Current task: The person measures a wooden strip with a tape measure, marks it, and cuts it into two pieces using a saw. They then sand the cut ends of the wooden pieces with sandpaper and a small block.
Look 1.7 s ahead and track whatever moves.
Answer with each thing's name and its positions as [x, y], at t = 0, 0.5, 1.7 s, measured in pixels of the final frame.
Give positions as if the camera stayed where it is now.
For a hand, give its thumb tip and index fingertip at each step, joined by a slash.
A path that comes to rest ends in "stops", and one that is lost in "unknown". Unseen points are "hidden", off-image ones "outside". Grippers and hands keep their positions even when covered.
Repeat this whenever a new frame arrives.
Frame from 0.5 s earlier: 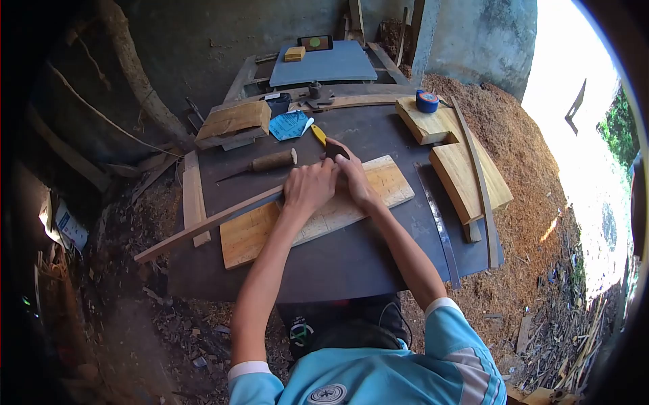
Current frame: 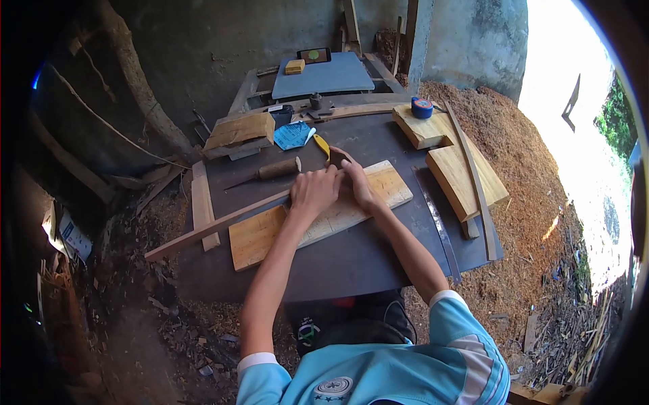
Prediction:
right hand: [343, 161]/[332, 148] [348, 160]/[334, 148] [339, 148]/[334, 141]

